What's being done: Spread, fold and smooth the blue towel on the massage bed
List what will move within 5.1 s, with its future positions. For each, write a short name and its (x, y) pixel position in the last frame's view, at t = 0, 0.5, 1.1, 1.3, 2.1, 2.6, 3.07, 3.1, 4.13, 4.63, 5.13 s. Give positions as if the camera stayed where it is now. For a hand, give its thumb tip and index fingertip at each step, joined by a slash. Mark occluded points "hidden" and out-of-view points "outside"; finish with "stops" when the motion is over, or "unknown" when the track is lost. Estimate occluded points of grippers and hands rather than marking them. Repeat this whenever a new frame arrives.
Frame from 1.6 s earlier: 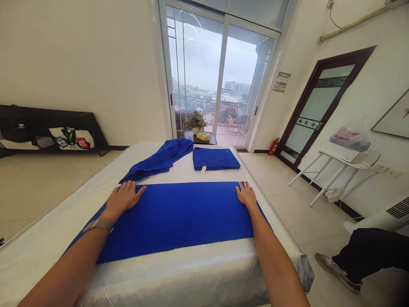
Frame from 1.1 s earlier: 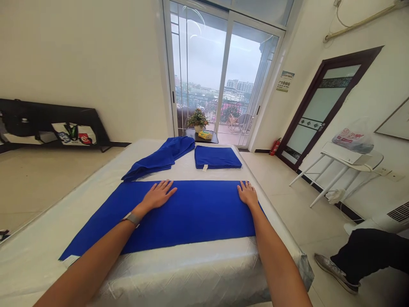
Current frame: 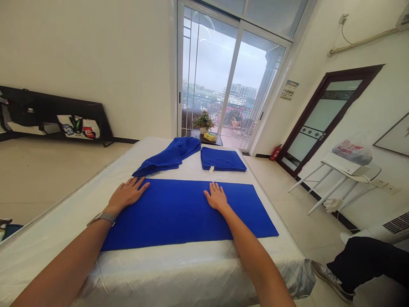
left hand: (146, 186)/(143, 178) (144, 188)/(143, 179) (185, 187)/(184, 181) (204, 198)/(201, 186) (140, 204)/(132, 192) (139, 205)/(132, 193) (142, 204)/(137, 188) (144, 204)/(140, 188) (116, 236)/(117, 218) (116, 238)/(123, 221) (115, 243)/(123, 227)
right hand: (205, 190)/(211, 184) (244, 189)/(249, 186) (244, 189)/(249, 185) (244, 189)/(249, 185) (242, 190)/(244, 183) (203, 209)/(211, 198) (251, 207)/(259, 201) (251, 207)/(258, 201) (250, 207)/(258, 200) (198, 219)/(205, 204) (241, 219)/(247, 208)

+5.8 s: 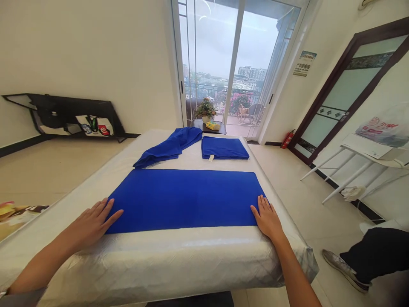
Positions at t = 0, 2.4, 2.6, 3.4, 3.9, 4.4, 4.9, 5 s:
left hand: (112, 219)/(120, 210) (118, 219)/(121, 206) (145, 197)/(140, 188) (142, 184)/(132, 178) (138, 183)/(127, 178) stops

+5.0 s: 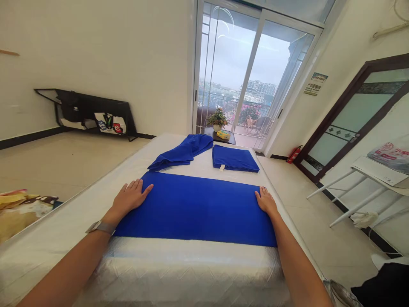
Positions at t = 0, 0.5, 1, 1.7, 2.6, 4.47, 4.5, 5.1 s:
blue towel: (197, 207) (197, 207) (197, 207) (197, 207) (197, 207) (205, 209) (206, 209) (195, 209)
left hand: (151, 189)/(140, 181) (215, 189)/(213, 182) (163, 177)/(158, 170) (161, 177)/(155, 170) (158, 178)/(151, 171) (296, 252)/(295, 255) (296, 252)/(295, 255) (225, 225)/(234, 223)
right hand: (255, 192)/(260, 188) (256, 192)/(261, 187) (256, 192)/(260, 187) (214, 186)/(217, 179) (256, 191)/(260, 186) (273, 184)/(270, 183) (274, 184)/(271, 183) (240, 165)/(236, 163)

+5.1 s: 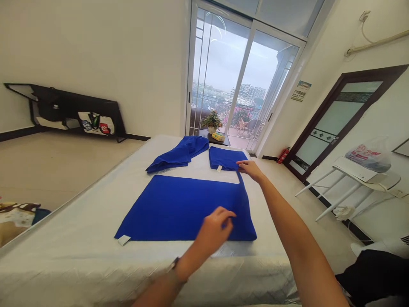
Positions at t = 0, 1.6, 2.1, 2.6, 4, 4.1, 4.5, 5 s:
blue towel: (201, 207) (183, 214) (198, 202) (256, 230) (206, 200) (207, 200) (216, 217) (233, 171)
left hand: (229, 221)/(237, 218) (124, 225)/(125, 218) unknown
right hand: (238, 166)/(234, 164) (198, 172)/(197, 171) (263, 166)/(260, 164) (324, 185)/(324, 184) (243, 224)/(238, 224) (247, 223)/(241, 222) (288, 220)/(284, 214) (281, 167)/(278, 165)

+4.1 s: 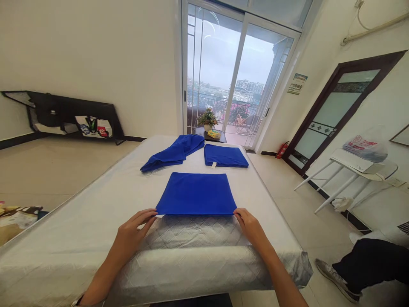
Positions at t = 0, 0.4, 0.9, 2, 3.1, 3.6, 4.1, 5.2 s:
blue towel: (197, 194) (199, 207) (219, 164) (205, 195) stops
left hand: (157, 219)/(158, 214) (140, 185)/(138, 178) (173, 141)/(172, 138) (173, 215)/(169, 216) (236, 209)/(234, 198) (186, 211)/(185, 198) (187, 215)/(179, 196) (231, 201)/(228, 191)
right hand: (237, 214)/(232, 213) (268, 207)/(265, 202) (265, 158)/(264, 157) (242, 219)/(241, 222) (231, 207)/(234, 198) (229, 206)/(234, 197) (229, 199)/(233, 192) (228, 196)/(232, 188)

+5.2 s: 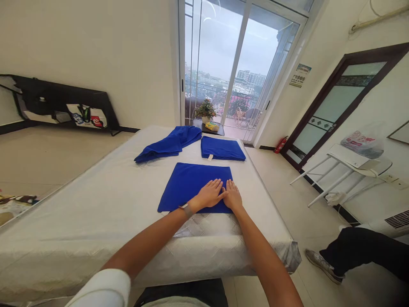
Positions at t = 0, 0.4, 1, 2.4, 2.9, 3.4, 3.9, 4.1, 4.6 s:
left hand: (226, 193)/(223, 183) (208, 189)/(204, 179) (185, 188)/(177, 177) (208, 172)/(203, 166) (189, 170)/(182, 163) (189, 170)/(181, 163) (220, 169)/(217, 167) (223, 174)/(224, 170) (188, 167)/(182, 162)
right hand: (223, 188)/(228, 181) (223, 187)/(228, 180) (221, 176)/(225, 170) (222, 172)/(226, 167) stops

